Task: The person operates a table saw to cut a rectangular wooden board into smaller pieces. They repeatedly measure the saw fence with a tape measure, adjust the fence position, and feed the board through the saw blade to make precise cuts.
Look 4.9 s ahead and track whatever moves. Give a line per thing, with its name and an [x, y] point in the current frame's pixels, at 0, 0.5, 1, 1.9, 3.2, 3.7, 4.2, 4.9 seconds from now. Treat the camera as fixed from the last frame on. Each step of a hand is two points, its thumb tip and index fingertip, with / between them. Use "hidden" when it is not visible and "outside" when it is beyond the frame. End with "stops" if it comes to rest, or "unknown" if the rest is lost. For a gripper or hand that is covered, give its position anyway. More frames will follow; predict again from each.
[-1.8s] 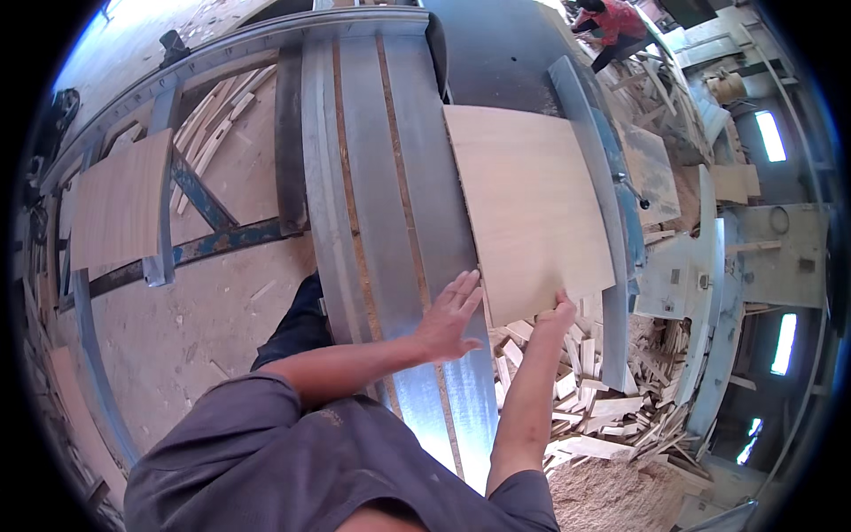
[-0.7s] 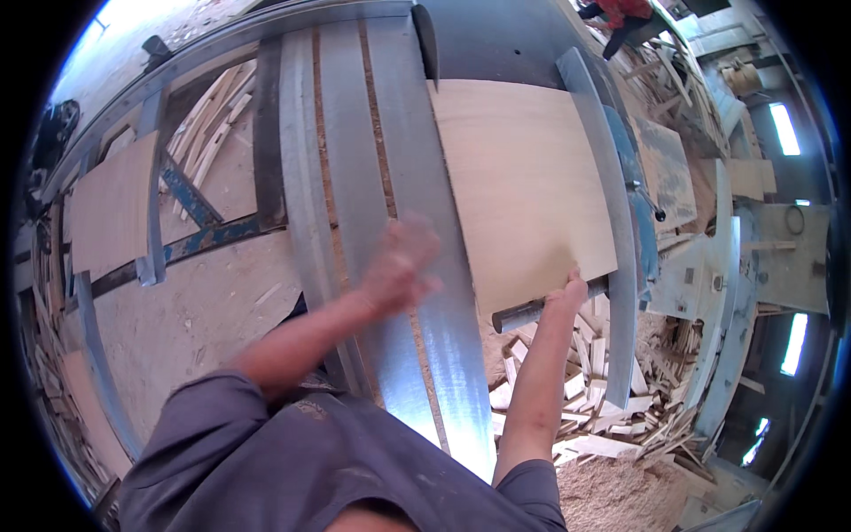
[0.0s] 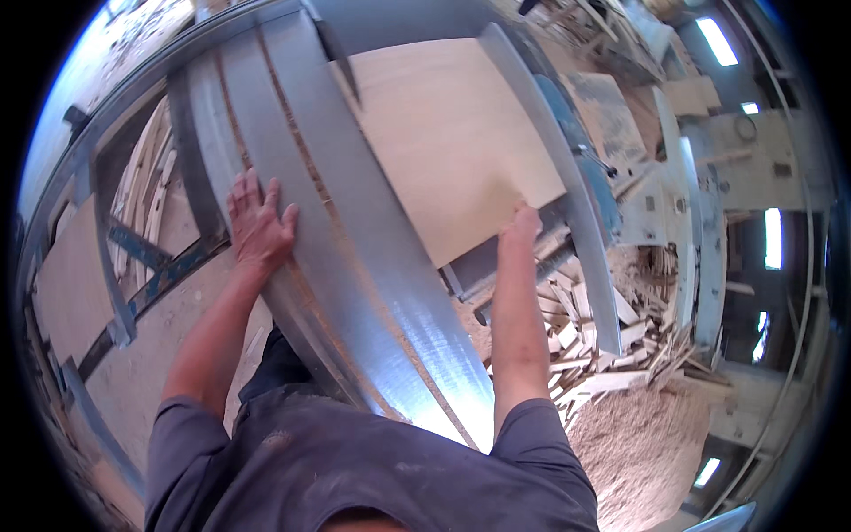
rectangular plywood board: [452, 144] [453, 141] [455, 133] [447, 115] [546, 107] [512, 281] [345, 324] [241, 201]
metal sliding saw table: [339, 233] [341, 264] [353, 275] [345, 288] [323, 293] [312, 313] [325, 299] [325, 299]
left hand: [290, 209]/[271, 181] [286, 208]/[264, 179] [284, 203]/[263, 174] [277, 201]/[251, 173] [296, 209]/[261, 178] [302, 222]/[274, 188] [212, 314]/[228, 320] [144, 274]/[158, 274]
right hand: [524, 199]/[519, 199] [524, 200]/[519, 198] [519, 190]/[517, 185] [511, 166]/[510, 163] [609, 231]/[605, 215] [594, 385]/[591, 365] [503, 348]/[497, 325] [501, 342]/[517, 336]

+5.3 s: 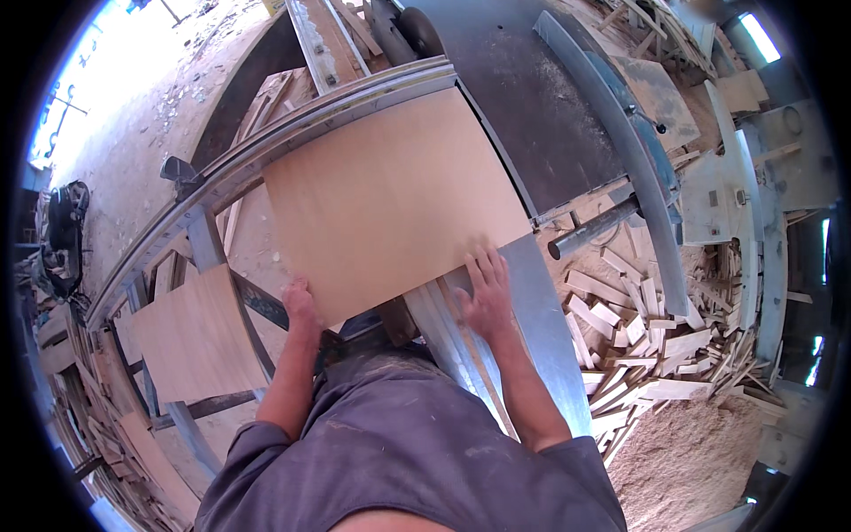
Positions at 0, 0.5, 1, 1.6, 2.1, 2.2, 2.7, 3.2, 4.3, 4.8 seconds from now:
rectangular plywood board: [395, 202] [396, 199] [391, 199] [397, 196] [393, 193] [389, 192] [372, 192] [409, 263] [474, 322] [492, 345]
left hand: [298, 272]/[310, 266] [314, 267]/[321, 263] [312, 272]/[319, 270] [312, 263]/[317, 260] [293, 267]/[309, 265] [291, 275]/[310, 270] [316, 283]/[318, 273] [312, 336]/[314, 324] [385, 330]/[378, 303] [457, 376]/[458, 352]
right hand: [463, 290]/[474, 256] [445, 273]/[453, 234] [446, 273]/[452, 231] [436, 273]/[449, 223] [432, 267]/[444, 219] [431, 265]/[441, 216] [424, 262]/[433, 214] [437, 352]/[448, 322] outside outside

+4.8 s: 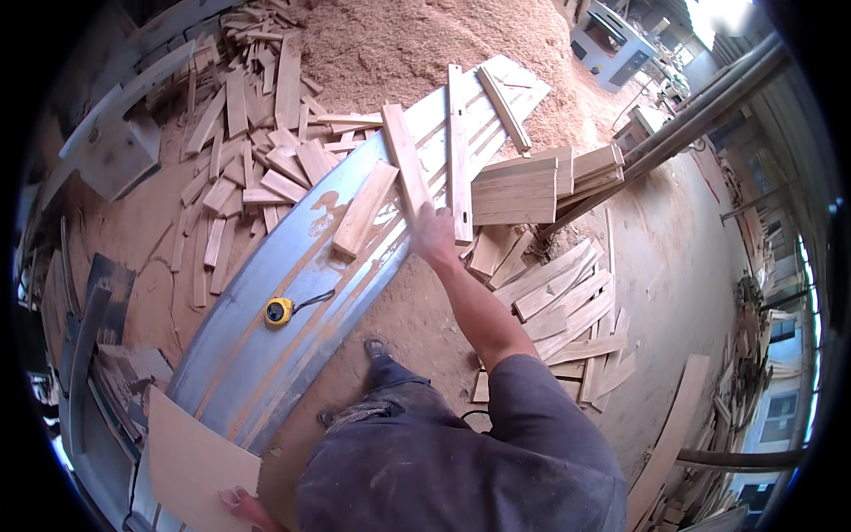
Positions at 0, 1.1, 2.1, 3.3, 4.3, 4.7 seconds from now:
rectangular plywood board: [197, 472] [192, 447] [210, 478] [209, 466] [207, 471] [210, 476]
grooved wooden strip: [504, 109] [501, 116] [191, 438] [222, 478] [213, 479] [203, 396]
left hand: [232, 487]/[219, 488] [272, 510]/[255, 503] outside outside outside [227, 531]/[241, 529]
right hand: [423, 232]/[430, 210] [514, 146]/[514, 141] [242, 418]/[230, 407] [238, 425]/[225, 404] [224, 445]/[206, 434] [264, 375]/[257, 359]

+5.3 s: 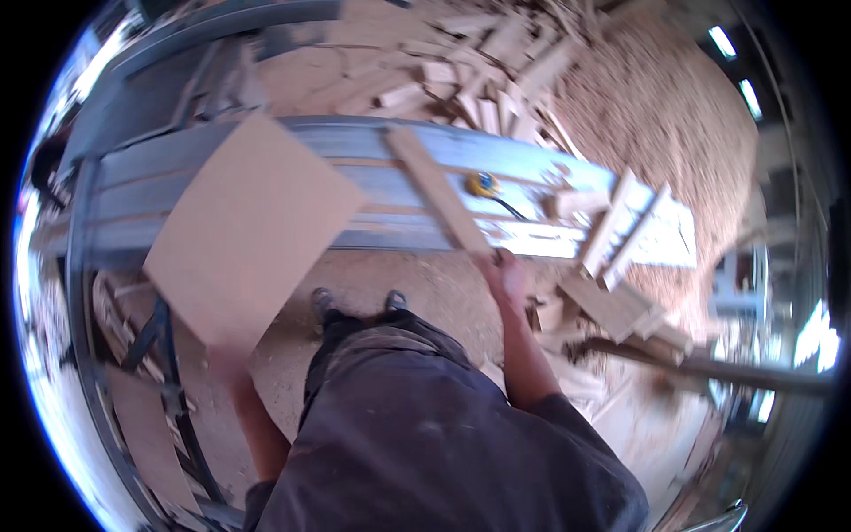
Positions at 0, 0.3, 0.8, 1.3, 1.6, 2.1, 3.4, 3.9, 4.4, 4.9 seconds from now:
rectangular plywood board: [250, 229] [230, 245] [308, 213] [501, 212] [543, 218] [551, 225] [568, 206] stops
grooved wooden strip: [439, 193] [432, 207] [489, 215] [476, 200] [467, 190] stops
yellow tape measure: [481, 184] [481, 184] [481, 184] hidden hidden hidden [640, 287] [643, 248] stops
left hand: [232, 342]/[221, 344] [200, 354]/[193, 355] [214, 351]/[208, 337] [341, 219]/[346, 220] [458, 193]/[459, 200] [490, 195]/[491, 183] [630, 270]/[625, 277] [635, 244]/[626, 249] [625, 256]/[621, 262] [632, 255]/[630, 261]
right hand: [485, 258]/[495, 261] [486, 248]/[500, 231] [516, 235]/[531, 216] [580, 298]/[567, 277] [572, 293]/[571, 285] [579, 295]/[580, 291] [640, 283]/[637, 285] [640, 234]/[640, 241] [664, 200]/[661, 202] [663, 195]/[662, 199]

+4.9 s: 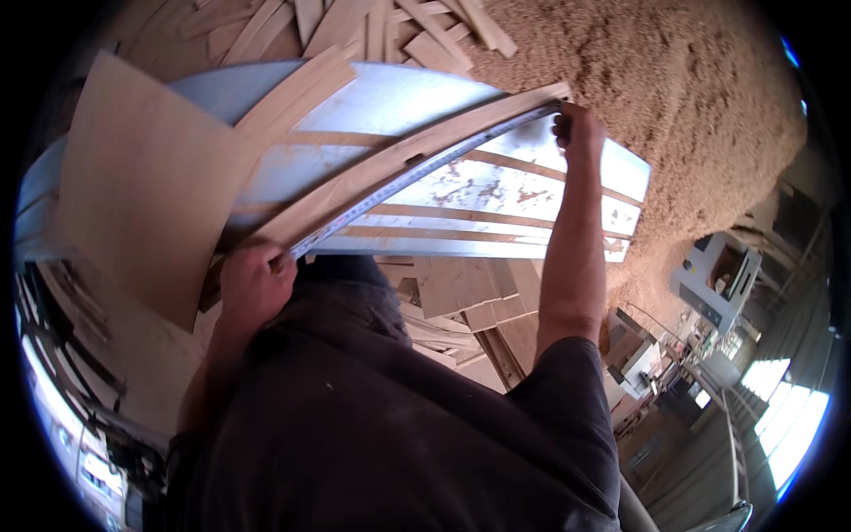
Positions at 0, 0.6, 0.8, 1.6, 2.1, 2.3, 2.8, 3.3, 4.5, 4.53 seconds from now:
metal sliding saw table: [286, 173] [286, 173] [286, 173] [286, 173] [286, 173] [286, 173] [286, 173] [75, 159] hidden hidden
yellow tape measure: [277, 262] [278, 253] [274, 249] [127, 329] [97, 310] [77, 268] [42, 236] [34, 241] hidden hidden
left hand: [287, 254]/[278, 267] [287, 243]/[274, 261] [291, 253]/[286, 266] [129, 336]/[125, 313] [107, 367]/[103, 354] [101, 346]/[102, 336] [69, 285]/[73, 278] [81, 229]/[84, 226] unknown
right hand: [565, 104]/[561, 111] [564, 99]/[558, 107] [564, 103]/[562, 103] [141, 300]/[138, 303] [90, 294]/[90, 288] [72, 257]/[71, 244] [50, 231]/[41, 225] [41, 236]/[34, 231] unknown

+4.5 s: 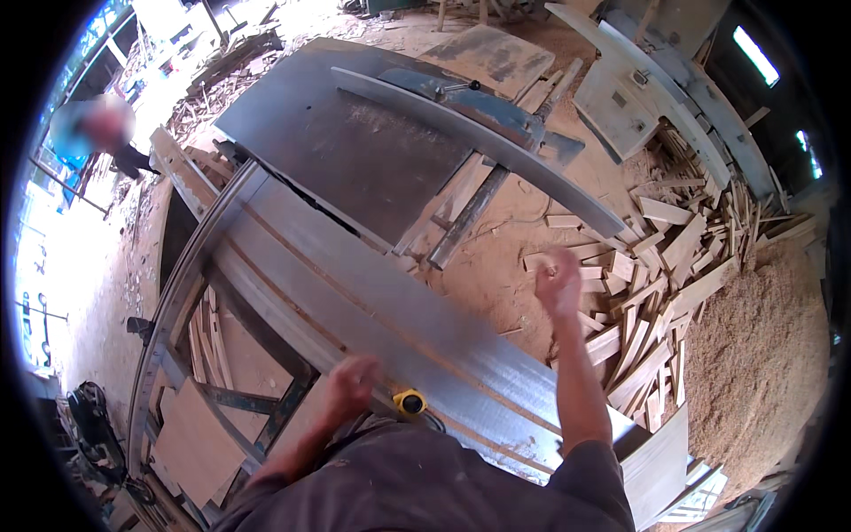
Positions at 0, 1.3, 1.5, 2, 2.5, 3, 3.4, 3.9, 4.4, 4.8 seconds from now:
metal rip fence with blue base: [485, 133] [490, 146] [490, 148] [494, 150] [501, 155] [503, 156] [513, 165] stops
metal socket wrench: hidden hidden hidden hidden hidden hidden [557, 154] [544, 245] [547, 182] [533, 176]
left hand: [372, 371]/[375, 361] [462, 110]/[445, 113] [473, 116]/[456, 121] [540, 113]/[518, 122] [502, 134]/[495, 131] [501, 132]/[479, 133] [556, 127]/[541, 128] [529, 116]/[524, 103] [504, 115]/[496, 97] [494, 117]/[489, 97]
right hand: [542, 263]/[548, 252] [609, 208]/[617, 224] [608, 209]/[613, 222] [610, 209]/[612, 213] [609, 210]/[611, 211] [609, 206]/[612, 210] [616, 198]/[620, 199] [536, 264]/[541, 267] [546, 203]/[545, 205] [532, 188]/[536, 194]

